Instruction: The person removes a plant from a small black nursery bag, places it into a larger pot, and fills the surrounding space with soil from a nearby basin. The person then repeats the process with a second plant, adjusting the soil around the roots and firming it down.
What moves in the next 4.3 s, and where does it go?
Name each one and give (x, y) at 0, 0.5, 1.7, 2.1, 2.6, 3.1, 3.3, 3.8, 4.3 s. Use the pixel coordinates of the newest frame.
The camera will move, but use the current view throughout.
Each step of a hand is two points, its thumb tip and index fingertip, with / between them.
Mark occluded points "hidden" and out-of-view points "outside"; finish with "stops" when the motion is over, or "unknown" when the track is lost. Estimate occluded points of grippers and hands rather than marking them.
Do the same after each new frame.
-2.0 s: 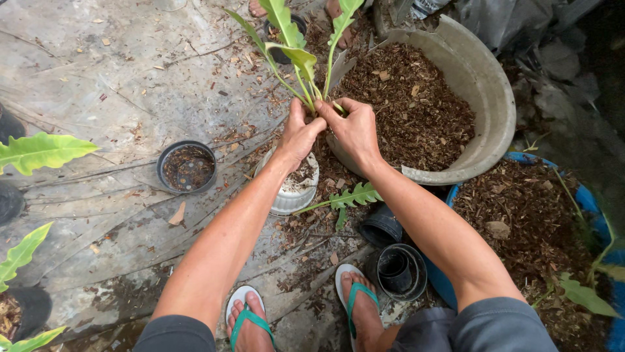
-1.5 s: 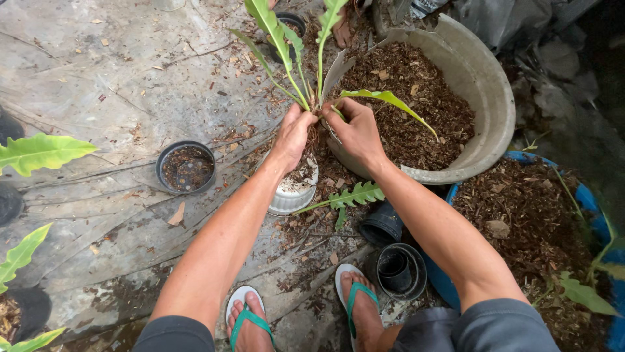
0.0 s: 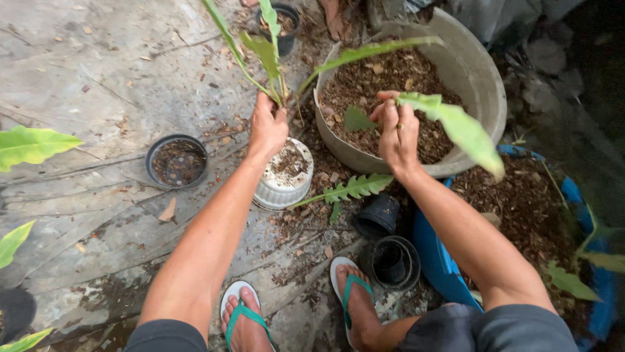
large plant with wavy green leaves and roots: (276, 86) (266, 83) (307, 98) (308, 101) (323, 95) (315, 98) (314, 96) (305, 84) (309, 77)
small leafy plant offshoot: (415, 106) (351, 204) (347, 191) stops
left hand: (282, 112)/(277, 96) (278, 108)/(262, 88) (312, 134)/(317, 106) (308, 133)/(319, 111) (325, 132)/(327, 106) (325, 128)/(325, 112) (327, 127)/(327, 113) (318, 114)/(316, 108) (314, 117)/(305, 97)
right hand: (390, 105)/(381, 99) (332, 219)/(345, 220) (324, 141)/(329, 118) (312, 134)/(316, 126) (321, 130)/(330, 117) (321, 133)/(327, 116) (321, 130)/(328, 113) (325, 120)/(327, 108) (304, 104)/(312, 114)

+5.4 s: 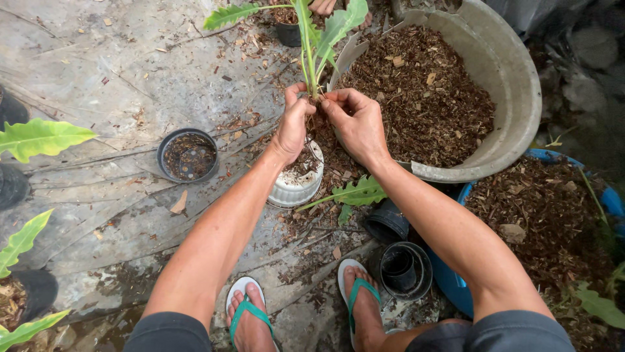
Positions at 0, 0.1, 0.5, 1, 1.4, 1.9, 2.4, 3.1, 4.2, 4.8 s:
large plant with wavy green leaves and roots: (312, 76) (312, 76) (311, 75) (309, 72) (292, 71) (182, 69) (90, 77) hidden (280, 44) (279, 79)
small black plastic pot: (187, 155) (187, 155) (187, 155) (187, 155) (187, 155) (187, 155) (186, 156) (281, 118) (302, 143) (302, 143)
left hand: (311, 106)/(309, 87) (309, 102)/(311, 87) (324, 101)/(324, 86) (327, 98)/(329, 92) (311, 87)/(316, 87) (164, 45)/(180, 51) (102, 69)/(108, 70) unknown
right hand: (325, 103)/(325, 102) (324, 103)/(325, 102) (321, 112)/(327, 115) (320, 119)/(337, 92) (305, 123)/(316, 86) (225, 156)/(215, 140) (215, 180)/(204, 174) (300, 154)/(292, 143) (317, 114)/(337, 64) (312, 135)/(312, 122)

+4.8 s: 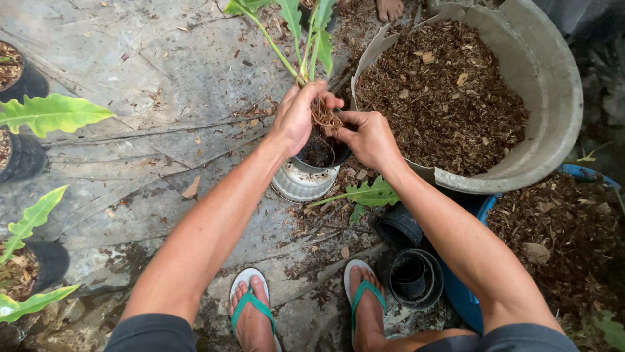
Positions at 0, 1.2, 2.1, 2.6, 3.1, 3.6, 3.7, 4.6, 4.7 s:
large plant with wavy green leaves and roots: (305, 70) (307, 88) (314, 92) (315, 99) (316, 107) (324, 118) stops
left hand: (317, 84)/(326, 86) (323, 121)/(314, 117) (328, 126)/(315, 122) (326, 134)/(313, 129) (324, 141)/(307, 136) (331, 147)/(314, 137) stops
right hand: (333, 132)/(334, 118) (302, 163)/(313, 151) (304, 165)/(306, 150) (334, 151)/(348, 148) (446, 159)/(454, 140) (415, 166)/(435, 145) (410, 167)/(423, 145) (409, 160)/(387, 150) (406, 147)/(389, 147)

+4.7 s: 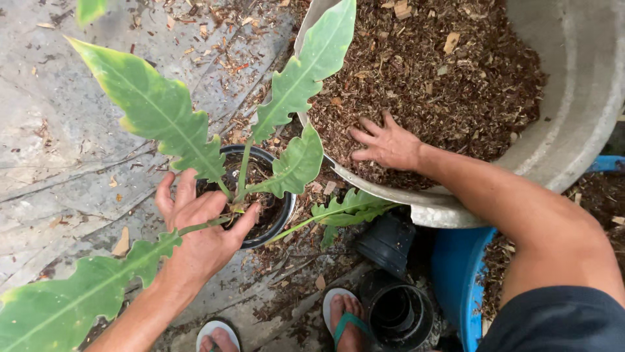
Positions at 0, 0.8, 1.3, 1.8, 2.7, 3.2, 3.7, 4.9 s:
right hand: (380, 148)/(357, 152) (377, 141)/(359, 126) (394, 126)/(378, 114) (374, 159)/(358, 139) (391, 161)/(376, 142) (439, 142)/(420, 138) (420, 166)/(402, 145) (452, 142)/(430, 135)

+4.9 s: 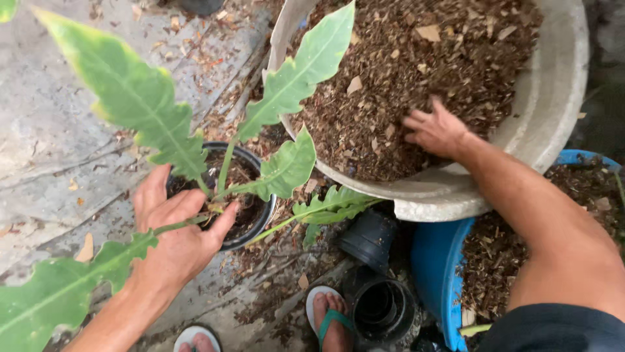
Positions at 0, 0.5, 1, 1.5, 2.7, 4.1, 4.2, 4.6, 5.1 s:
large plant with wavy green leaves and roots: (217, 172) (215, 174) (218, 171) (218, 171) (192, 164) (191, 158) (192, 157) (195, 155) (201, 160)
left hand: (234, 209)/(209, 203) (233, 210)/(209, 199) (233, 209)/(208, 200) (235, 211)/(211, 203) (224, 208)/(202, 201) (223, 202)/(201, 193) (223, 201)/(201, 190) (226, 199)/(202, 188) (230, 200)/(202, 196)
right hand: (429, 138)/(409, 132) (446, 89)/(444, 66) (412, 152)/(400, 130) (422, 116)/(425, 83) (294, 166)/(287, 136) (229, 263)/(246, 208) (235, 262)/(258, 206) (233, 258)/(240, 185) (294, 169)/(295, 148)

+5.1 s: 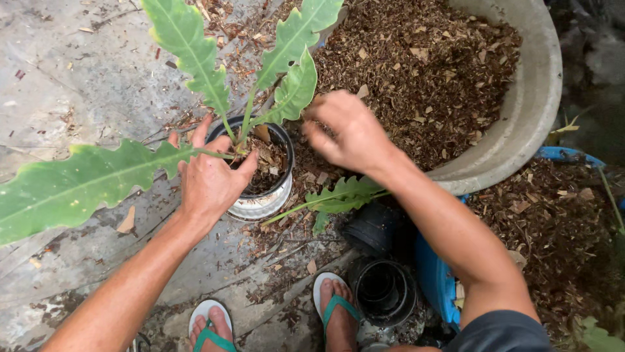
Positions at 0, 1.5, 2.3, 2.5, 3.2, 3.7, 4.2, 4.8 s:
large plant with wavy green leaves and roots: (239, 123) (246, 129) (234, 126) (233, 128) (241, 131) (242, 134) (248, 134) (250, 138)
right hand: (309, 131)/(311, 119) (380, 138)/(379, 115) (265, 143)/(261, 119) (268, 148)/(254, 126) (262, 222)/(270, 170) (273, 217)/(276, 171) (333, 147)/(327, 137) (357, 163)/(348, 136)

